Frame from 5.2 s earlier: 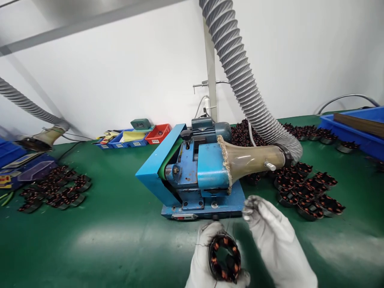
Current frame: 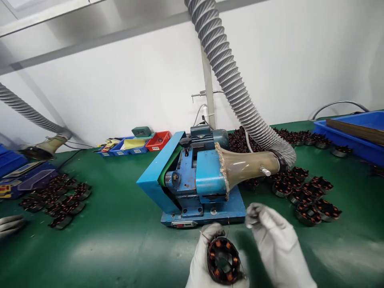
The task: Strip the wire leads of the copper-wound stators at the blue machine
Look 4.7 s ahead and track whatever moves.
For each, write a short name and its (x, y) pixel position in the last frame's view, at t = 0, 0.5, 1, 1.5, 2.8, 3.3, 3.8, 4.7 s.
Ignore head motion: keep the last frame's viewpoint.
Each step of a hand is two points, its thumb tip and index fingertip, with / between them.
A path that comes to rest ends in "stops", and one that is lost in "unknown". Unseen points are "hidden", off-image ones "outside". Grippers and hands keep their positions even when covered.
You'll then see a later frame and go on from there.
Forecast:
copper-wound black stator: hidden (215, 212) (216, 238) (215, 245) (225, 264) (225, 261) (225, 258) (208, 228)
right hand: (257, 215)/(255, 209) (208, 215)/(211, 202) (212, 248)/(216, 220) (217, 267)/(218, 222) (256, 222)/(247, 223) (264, 216)/(258, 213) (255, 209)/(251, 207) (210, 236)/(218, 219)

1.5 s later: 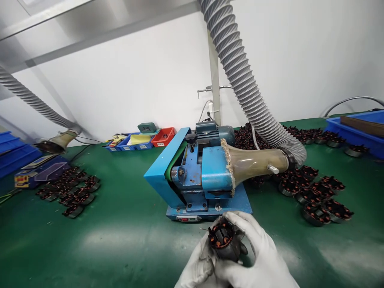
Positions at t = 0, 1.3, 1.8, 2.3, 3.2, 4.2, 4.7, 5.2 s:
copper-wound black stator: (224, 239) (228, 259) (230, 258) (231, 256) (220, 232) (212, 256) (93, 202) (93, 202)
copper-wound black stator: (257, 182) (257, 182) (257, 182) (257, 182) (257, 182) (257, 182) (266, 183) (275, 243)
left hand: (205, 236)/(219, 234) (216, 229)/(232, 242) unknown
right hand: (223, 261)/(223, 218) (264, 219)/(254, 219) (273, 213)/(266, 210) (263, 206)/(259, 204) (216, 231)/(223, 215) (221, 259)/(226, 233) (252, 189)/(254, 178) (279, 258)/(276, 251)

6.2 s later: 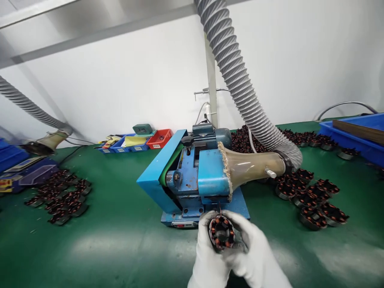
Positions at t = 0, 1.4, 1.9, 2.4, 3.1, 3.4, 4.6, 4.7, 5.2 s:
copper-wound black stator: (222, 233) (221, 262) (218, 265) (224, 268) (220, 214) (222, 230) (227, 264) (226, 265) (231, 273)
left hand: (228, 234)/(214, 215) (214, 247)/(223, 233) (207, 245)/(223, 245) (236, 283)/(214, 235) (219, 215)/(218, 204) (223, 233)/(217, 215) (210, 242)/(231, 251) (210, 239)/(229, 248) outside/(225, 236)
right hand: (221, 242)/(223, 212) (243, 273)/(235, 233) (272, 235)/(261, 229) (261, 210)/(255, 205) (209, 213)/(210, 204) (212, 234)/(213, 216) (246, 218)/(254, 247) (266, 219)/(255, 237) (253, 226)/(244, 215)

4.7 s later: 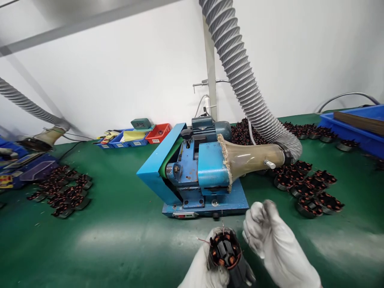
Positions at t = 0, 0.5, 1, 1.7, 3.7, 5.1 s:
copper-wound black stator: (226, 251) (230, 259) (223, 231) (220, 219) hidden (52, 213)
copper-wound black stator: (310, 206) (310, 206) (310, 206) (310, 206) (269, 256) (219, 211)
left hand: (210, 228)/(228, 236) (248, 279)/(224, 225) (232, 235)/(214, 212) (220, 218)/(214, 203) (246, 252)/(249, 241) (215, 208)/(214, 202)
right hand: (264, 208)/(254, 225) (252, 215)/(243, 205) (223, 231)/(227, 205) (213, 213)/(215, 204) (267, 267)/(269, 265) (210, 216)/(214, 200)

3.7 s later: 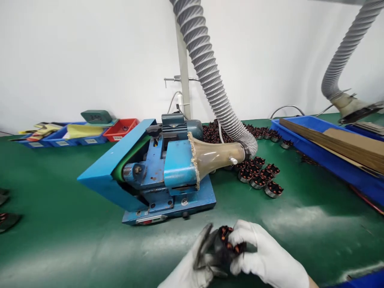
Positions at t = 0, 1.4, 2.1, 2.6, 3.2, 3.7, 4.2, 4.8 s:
copper-wound black stator: (228, 246) (185, 212) (189, 236) (183, 241) (193, 258) (193, 252) (184, 205) (179, 245)
left hand: (209, 247)/(214, 236) (183, 209)/(182, 203) unknown
right hand: (228, 257)/(230, 253) (176, 219)/(182, 201) (192, 244)/(194, 218) (221, 228)/(219, 235) (234, 206)/(227, 197) (213, 204)/(211, 199) (176, 209)/(179, 198) (201, 265)/(193, 222)

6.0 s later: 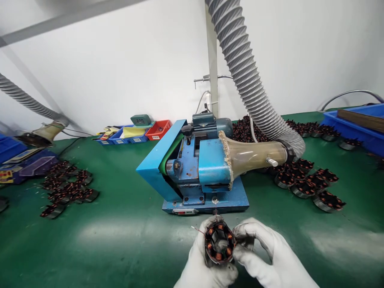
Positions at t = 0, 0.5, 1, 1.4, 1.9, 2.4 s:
copper-wound black stator: (220, 243) (225, 252) (230, 263) (239, 264) (218, 209) (220, 208)
left hand: (230, 261)/(217, 219) (239, 279)/(220, 221) (221, 236)/(226, 237) (241, 280)/(242, 236) (223, 211)/(213, 198) (224, 210)/(217, 199)
right hand: (235, 250)/(234, 246) (257, 265)/(236, 212) (239, 229)/(241, 235) (238, 227)/(241, 236) (211, 208)/(215, 194) (215, 206)/(218, 198)

